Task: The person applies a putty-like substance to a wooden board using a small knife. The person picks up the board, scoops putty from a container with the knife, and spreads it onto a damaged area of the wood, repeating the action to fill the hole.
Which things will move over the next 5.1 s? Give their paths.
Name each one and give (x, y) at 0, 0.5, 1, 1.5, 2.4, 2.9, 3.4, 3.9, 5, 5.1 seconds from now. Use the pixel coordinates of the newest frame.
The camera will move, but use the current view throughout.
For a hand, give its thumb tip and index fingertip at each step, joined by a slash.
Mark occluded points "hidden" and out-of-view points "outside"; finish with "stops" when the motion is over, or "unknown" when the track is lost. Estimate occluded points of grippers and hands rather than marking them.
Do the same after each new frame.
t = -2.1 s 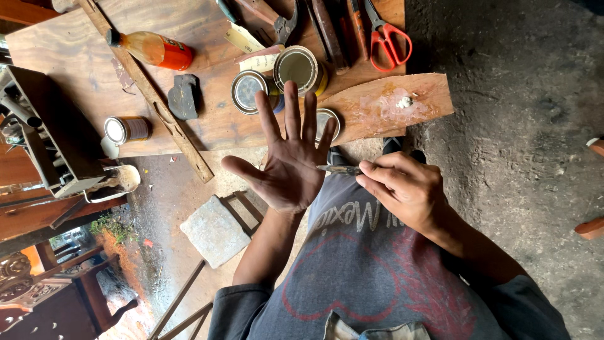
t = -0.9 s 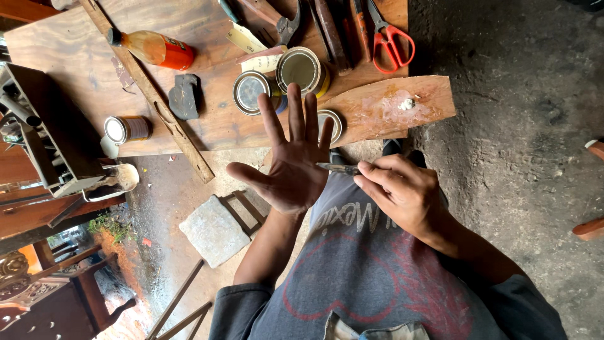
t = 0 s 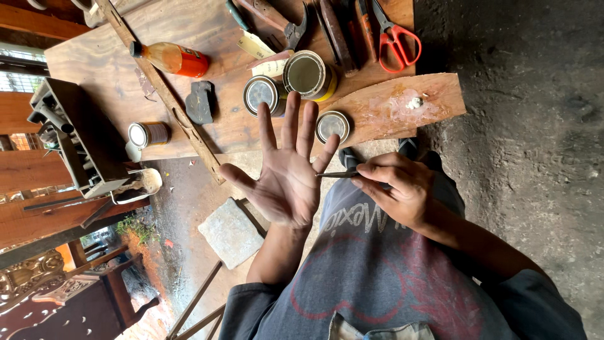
small knife with black handle: (351, 175) (351, 183) (347, 163) (479, 98) (471, 89) (429, 92) (273, 268) (233, 236) hidden hidden
left hand: (216, 166)/(263, 101) (207, 166)/(249, 97) (210, 162)/(251, 93) (389, 159)/(341, 95) (374, 102)/(359, 91) (355, 188)/(297, 164) outside outside/(171, 338) outside/(77, 339) outside/(79, 339)
right hand: (355, 178)/(364, 167) (345, 190)/(356, 178) (350, 165)/(361, 154) (481, 103)/(487, 94) (500, 102)/(483, 91) (398, 107)/(391, 95) (285, 280)/(279, 271) (244, 250)/(228, 237) (142, 260)/(133, 249) (139, 267)/(129, 259)

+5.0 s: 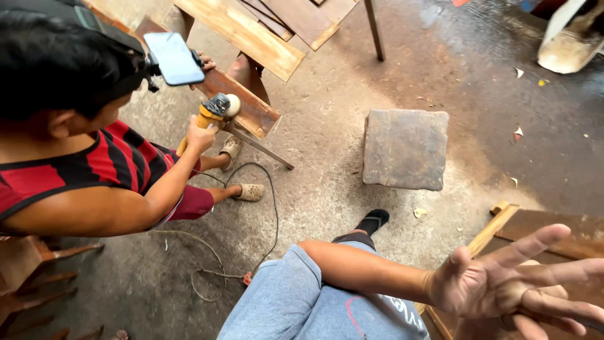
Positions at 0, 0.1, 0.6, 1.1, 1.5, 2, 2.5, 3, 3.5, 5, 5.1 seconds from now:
small knife with black handle: hidden hidden (584, 251) outside outside outside outside outside outside outside outside
left hand: (459, 241)/(563, 226) (457, 196)/(555, 182) (492, 144)/(585, 153) outside outside outside outside outside outside outside outside
right hand: (529, 299)/(554, 271) (524, 276)/(547, 245) (546, 258)/(572, 222) outside outside outside outside outside outside outside outside

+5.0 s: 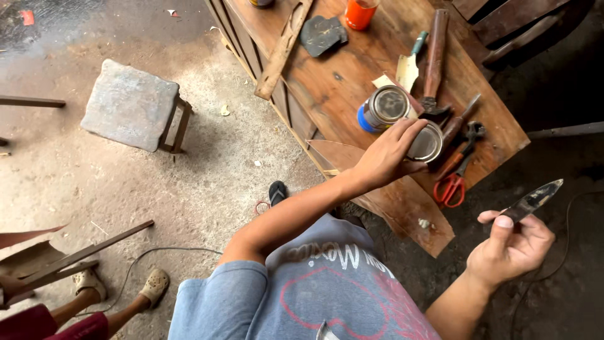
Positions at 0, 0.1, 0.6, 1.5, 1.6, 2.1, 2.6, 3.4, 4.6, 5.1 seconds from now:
small knife with black handle: (522, 208) (528, 209) (527, 185) (533, 215) (532, 216) (524, 228) (418, 184) hidden (402, 196) (469, 252)
blue-labelled tin can: (382, 110) (382, 110) (382, 110) (382, 110) (383, 110) (387, 111) (357, 157) (347, 177) (332, 168) (368, 188)
round metal can lid: (390, 104) (390, 104) (390, 104) (404, 86) (430, 108) (440, 145) stops
left hand: (426, 168)/(425, 119) (430, 165)/(433, 118) (435, 158)/(430, 116) (411, 108)/(417, 72) (427, 128)/(440, 88) (397, 141)/(376, 83) (368, 176)/(366, 139) (354, 196)/(357, 162) (342, 184)/(327, 147) (363, 209)/(368, 162)
right hand: (504, 217)/(519, 219) (508, 219)/(521, 221) (514, 195)/(526, 193) (516, 225)/(527, 226) (517, 225)/(529, 227) (514, 245)/(533, 241) (430, 201)/(426, 184) (381, 207)/(383, 205) (415, 210)/(415, 193) (472, 265)/(483, 254)

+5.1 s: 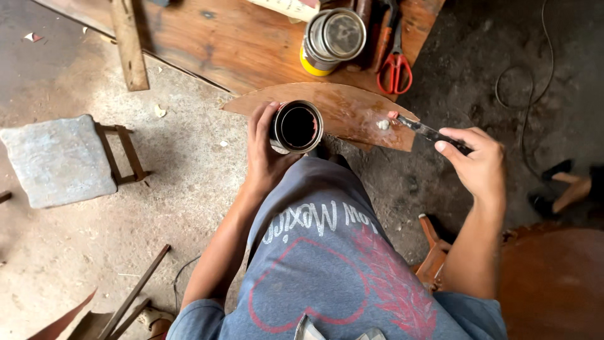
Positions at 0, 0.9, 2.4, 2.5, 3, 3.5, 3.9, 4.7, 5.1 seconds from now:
small knife with black handle: (430, 134) (416, 145) (377, 152) (393, 155) (434, 151) (424, 147) (432, 138) (452, 114) (332, 151)
thin curved wooden board: (332, 113) (332, 113) (332, 113) (332, 113) (332, 113) (332, 113) (332, 113) (342, 110) (294, 183)
blue-labelled tin can: (295, 127) (302, 112) (307, 135) (306, 131) (260, 46) (266, 46) stops
round metal can lid: (343, 33) (343, 33) (343, 33) (343, 33) (343, 33) (343, 33) (344, 25) (270, 29) (270, 29)
left hand: (303, 150)/(274, 103) (311, 135)/(286, 88) (315, 152)/(304, 116) (313, 147)/(298, 110) (286, 72)/(244, 33) (302, 77)/(267, 22) (348, 53)/(340, 1) (294, 102)/(239, 88) (231, 199)/(220, 187)
right hand: (438, 145)/(444, 129) (428, 164)/(421, 156) (389, 155)/(388, 145) (408, 160)/(407, 149) (436, 159)/(443, 147) (434, 161)/(429, 154) (447, 155)/(444, 145) (429, 144)/(424, 128) (357, 147)/(353, 144)

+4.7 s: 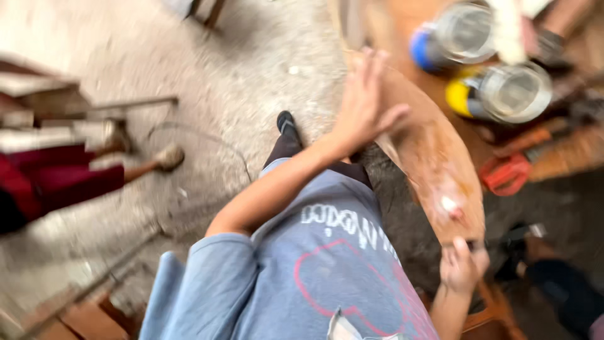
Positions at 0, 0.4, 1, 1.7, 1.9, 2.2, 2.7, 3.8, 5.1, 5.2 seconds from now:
small knife with black handle: (500, 240) (388, 176) (200, 69) (99, 37) (85, 40) (85, 41) (79, 41) (84, 17) (88, 19) (85, 13)
thin curved wooden board: (425, 151) (319, 168) (143, 133) (119, 98) (103, 99) (102, 97) (96, 88) (101, 72) (107, 75) (107, 74)
left hand: (405, 109)/(380, 53) (275, 131)/(274, 113) (126, 154)/(137, 166) (106, 119)/(120, 132) (90, 118)/(109, 129) (93, 115)/(113, 133) (89, 105)/(107, 121) (90, 89)/(99, 96) (96, 90)/(105, 100) (96, 90)/(104, 100)
right hand: (457, 242)/(466, 227) (413, 194)/(410, 187) (198, 87)/(203, 82) (103, 32)/(92, 30) (87, 32)/(78, 34) (87, 35)/(77, 34) (82, 36)/(76, 39) (90, 12)/(82, 17) (95, 14)/(86, 20) (91, 8)/(82, 12)

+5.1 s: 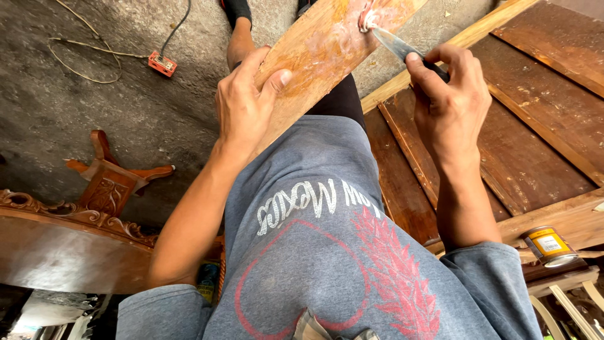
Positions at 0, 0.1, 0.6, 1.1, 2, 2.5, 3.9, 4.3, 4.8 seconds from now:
small knife with black handle: (410, 53) (419, 51) (420, 54) (388, 70) outside outside hidden hidden hidden
thin curved wooden board: (316, 55) (318, 55) (317, 56) (293, 77) (3, 165) outside hidden hidden hidden
left hand: (290, 71)/(267, 48) (291, 71)/(268, 48) (290, 73)/(267, 49) (257, 97)/(236, 74) (1, 191)/(11, 181) outside unknown
right hand: (417, 72)/(408, 62) (426, 72)/(422, 63) (431, 74)/(423, 64) (408, 90)/(395, 81) outside outside unknown

